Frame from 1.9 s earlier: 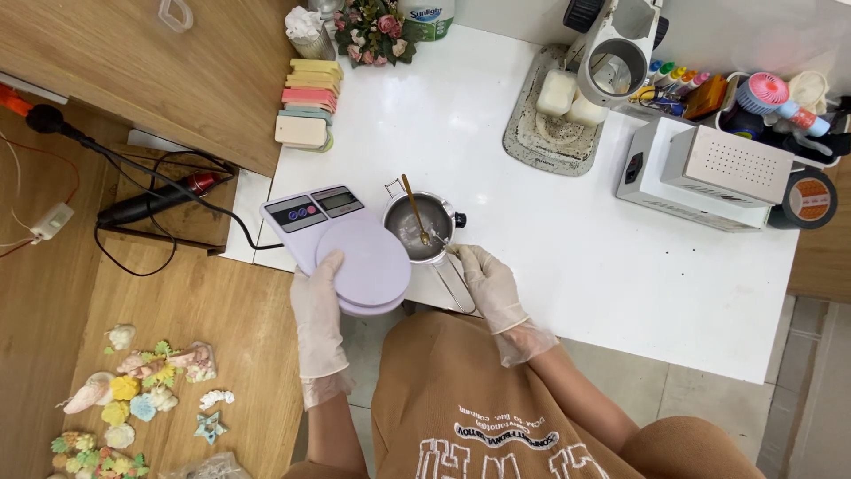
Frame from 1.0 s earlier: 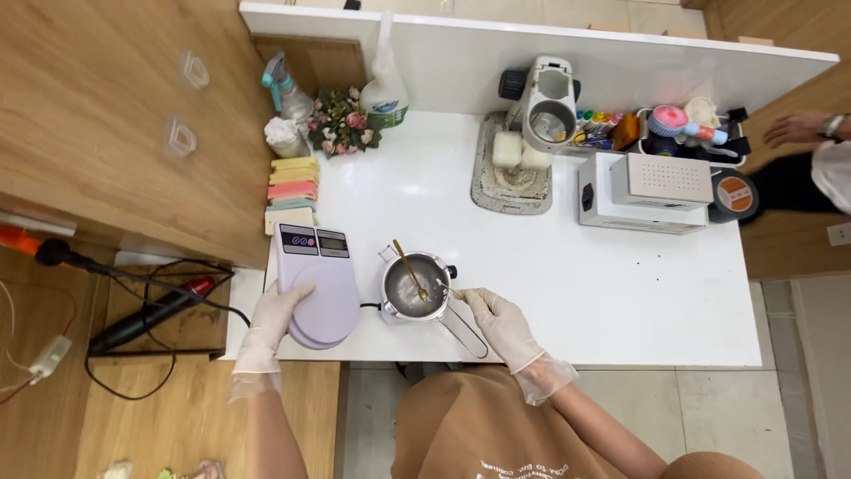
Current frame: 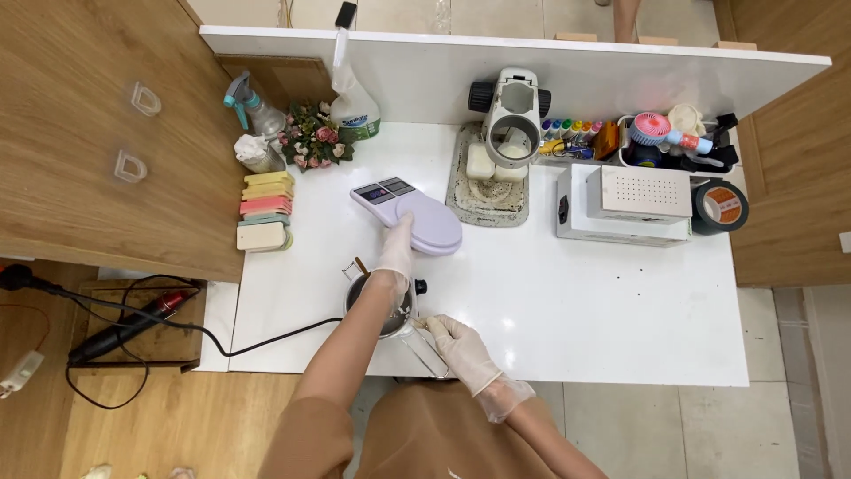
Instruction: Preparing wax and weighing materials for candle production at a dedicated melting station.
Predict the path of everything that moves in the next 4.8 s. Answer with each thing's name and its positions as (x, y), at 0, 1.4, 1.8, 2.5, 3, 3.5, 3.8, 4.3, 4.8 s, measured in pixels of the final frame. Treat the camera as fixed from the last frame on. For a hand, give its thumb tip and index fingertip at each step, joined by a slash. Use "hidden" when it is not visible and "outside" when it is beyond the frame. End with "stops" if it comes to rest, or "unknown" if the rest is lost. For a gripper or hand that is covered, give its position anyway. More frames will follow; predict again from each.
lavender digital kitchen scale: (410, 216) (392, 226) stops
thin metal pick with wooden handle: (418, 322) (406, 309) (419, 316) (416, 320) (417, 323) (414, 322) (412, 323) (407, 331) (415, 331)
left hand: (408, 212)/(401, 218) (409, 355)/(431, 348) (405, 345)/(435, 342) (396, 342)/(422, 351) stops
right hand: (430, 323)/(418, 326) (412, 308)/(410, 321) (418, 313)/(415, 322) (418, 326)/(422, 322) (418, 328)/(421, 323) (431, 328)/(419, 320) (429, 330)/(419, 321) (410, 335)/(414, 333) (418, 337)/(423, 334)

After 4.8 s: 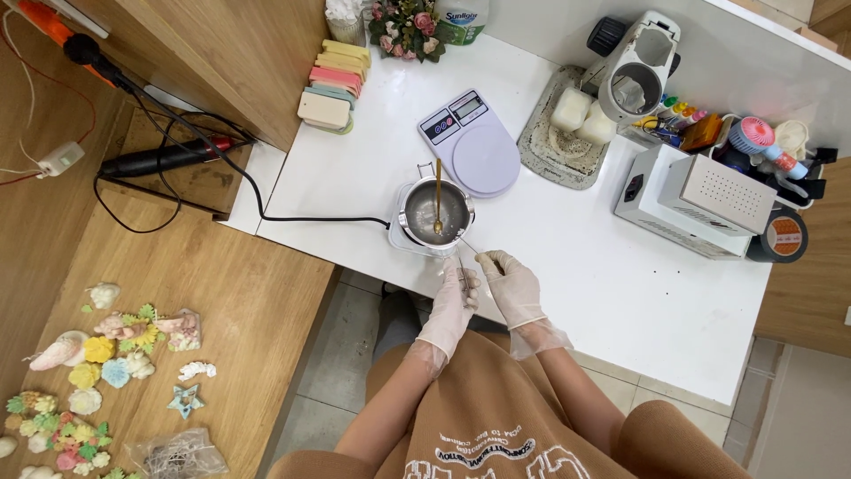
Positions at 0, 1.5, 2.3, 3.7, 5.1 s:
lavender digital kitchen scale: (471, 144) (471, 144) (473, 147) (560, 134) (409, 204)
thin metal pick with wooden handle: (477, 253) (513, 220) (524, 119) (668, 113) (511, 170)
left hand: (448, 260)/(470, 276) (429, 259)/(453, 275) (508, 250)/(516, 249) (544, 191)/(529, 192) (415, 268)/(426, 235)
right hand: (481, 258)/(482, 258) (500, 222)/(507, 237) (511, 126)/(522, 131) (626, 108)/(629, 116) (479, 175)/(472, 194)

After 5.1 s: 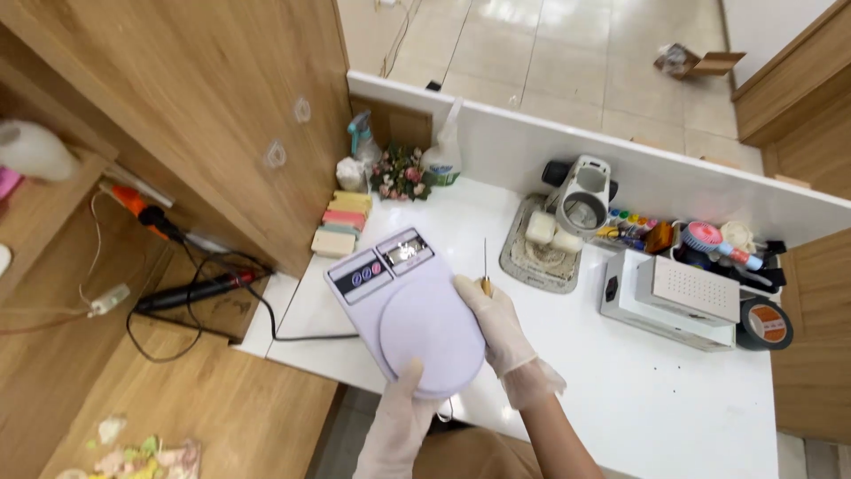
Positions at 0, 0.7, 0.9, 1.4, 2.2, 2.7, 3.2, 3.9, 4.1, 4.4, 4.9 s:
lavender digital kitchen scale: (410, 311) (371, 325) (376, 330) (398, 340) (403, 321) (391, 304) (378, 309) (379, 306) (380, 303) (380, 298) (381, 294)
thin metal pick with wooden handle: (485, 274) (456, 350) (452, 351) hidden hidden (440, 336) (430, 346) (427, 346) (427, 342) (427, 337) (429, 336)
left hand: (414, 361)/(424, 335) (397, 362)/(399, 348) (389, 375)/(392, 365) (394, 378)/(389, 362) (419, 387)/(409, 354) (413, 349)/(399, 335) (406, 350)/(389, 337) (408, 350)/(392, 337) (409, 349)/(392, 336) (410, 344)/(392, 331) (410, 338)/(391, 324)
right hand: (460, 279)/(458, 296) (463, 351)/(460, 358) (454, 355)/(455, 351) (452, 330)/(445, 355) (442, 328)/(443, 356) (447, 331)/(438, 331) (431, 345)/(430, 323) (430, 343)/(425, 332) (430, 343)/(425, 333) (431, 336)/(425, 327) (432, 334)/(425, 320)

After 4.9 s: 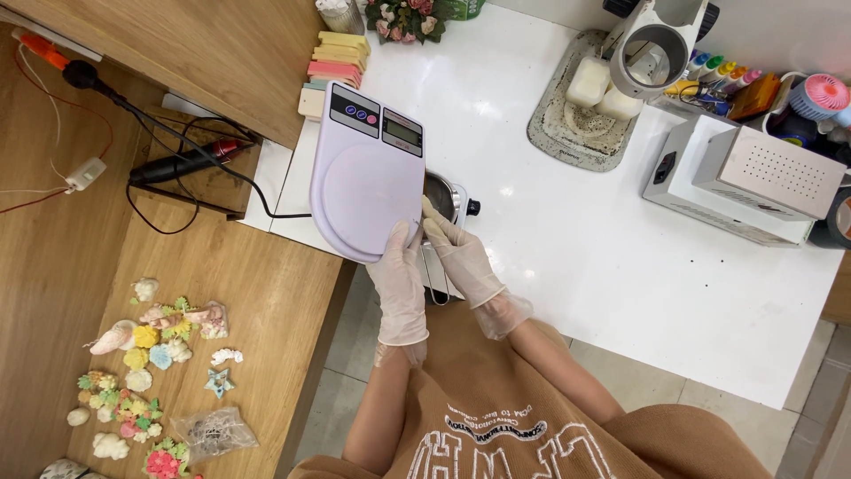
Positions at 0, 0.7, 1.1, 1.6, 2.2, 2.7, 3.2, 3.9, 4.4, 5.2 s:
lavender digital kitchen scale: (367, 173) (372, 171) (375, 170) (376, 175) (382, 174) (379, 175) (374, 176) (385, 174) (389, 179) (394, 179)
left hand: (402, 228)/(382, 208) (403, 227)/(380, 205) (404, 227)/(386, 207) (404, 229)/(390, 210) (410, 229)/(392, 211) (406, 228)/(392, 211) (405, 230)/(393, 213) (414, 230)/(396, 209) (413, 234)/(404, 216) (418, 237)/(411, 219)
right hand: (429, 224)/(423, 204) (432, 222)/(427, 207) (433, 222)/(427, 207) (433, 224)/(427, 209) (433, 223)/(432, 203) (428, 224)/(429, 202) (429, 220)/(428, 200) (432, 216)/(435, 194) (426, 218)/(435, 191) (426, 217)/(440, 187)

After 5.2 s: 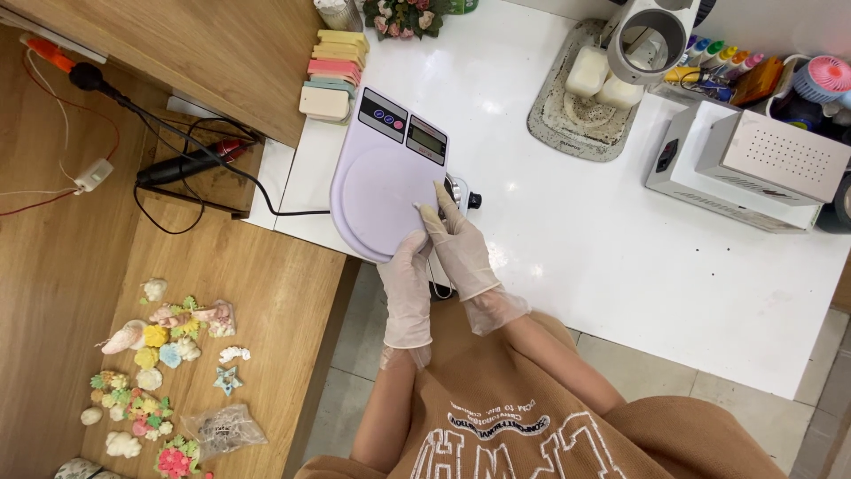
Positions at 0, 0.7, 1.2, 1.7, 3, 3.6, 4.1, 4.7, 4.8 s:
lavender digital kitchen scale: (390, 177) (373, 177) (371, 180) (371, 181) (358, 180) (313, 167) (343, 140) (495, 46) (514, 44)
thin metal pick with wooden handle: (423, 210) (434, 211) (416, 221) (414, 227) (433, 217) (447, 224) (441, 225) (472, 224) (475, 222)
left hand: (416, 234)/(408, 217) (406, 235)/(388, 213) (401, 237)/(388, 216) (400, 237)/(387, 216) (382, 232)/(377, 214) (320, 220)/(326, 204) (316, 179)/(331, 165) (457, 21)/(463, 21) outside/(491, 9)
right hand: (422, 214)/(436, 184) (433, 210)/(437, 187) (419, 217)/(427, 191) (418, 222)/(427, 193) (433, 218)/(444, 199) (439, 233)/(449, 198) (442, 239)/(447, 209) (470, 234)/(473, 215) (476, 233)/(477, 215)

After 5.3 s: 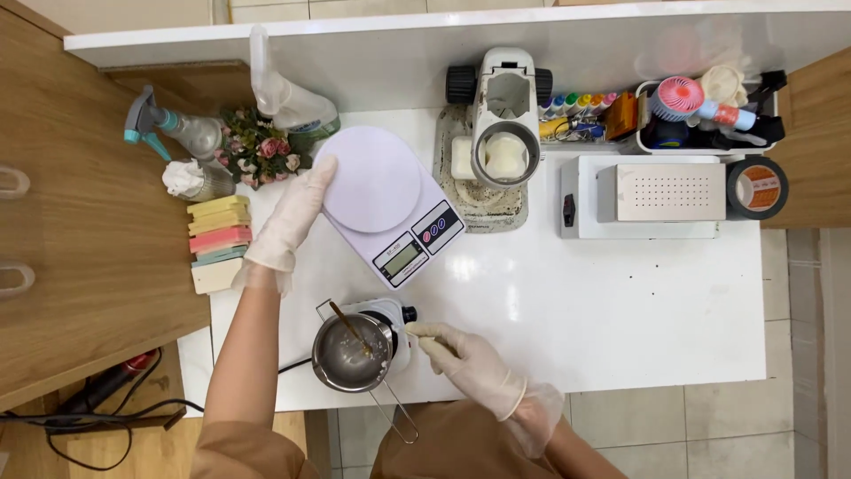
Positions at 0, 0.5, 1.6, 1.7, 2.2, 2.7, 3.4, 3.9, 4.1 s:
lavender digital kitchen scale: (386, 202) (182, 371) outside outside (199, 470) (207, 466) (215, 467) (218, 461) (236, 442)
thin metal pick with wooden handle: (423, 338) (393, 351) (384, 372) (383, 370) (384, 369) (378, 374) (384, 375) (383, 374) (359, 385)
left hand: (332, 165)/(343, 173) (50, 403)/(101, 340) outside/(111, 453) outside/(112, 453) outside/(120, 449) outside/(128, 444) outside/(138, 443) outside/(145, 440) (112, 473)/(162, 423)
right hand: (420, 347)/(408, 336) (395, 360)/(396, 349) (388, 383)/(390, 368) (386, 381)/(390, 366) (385, 379)/(395, 366) (379, 384)/(379, 369) (390, 382)/(382, 369) (386, 382)/(382, 366) (363, 400)/(357, 383)

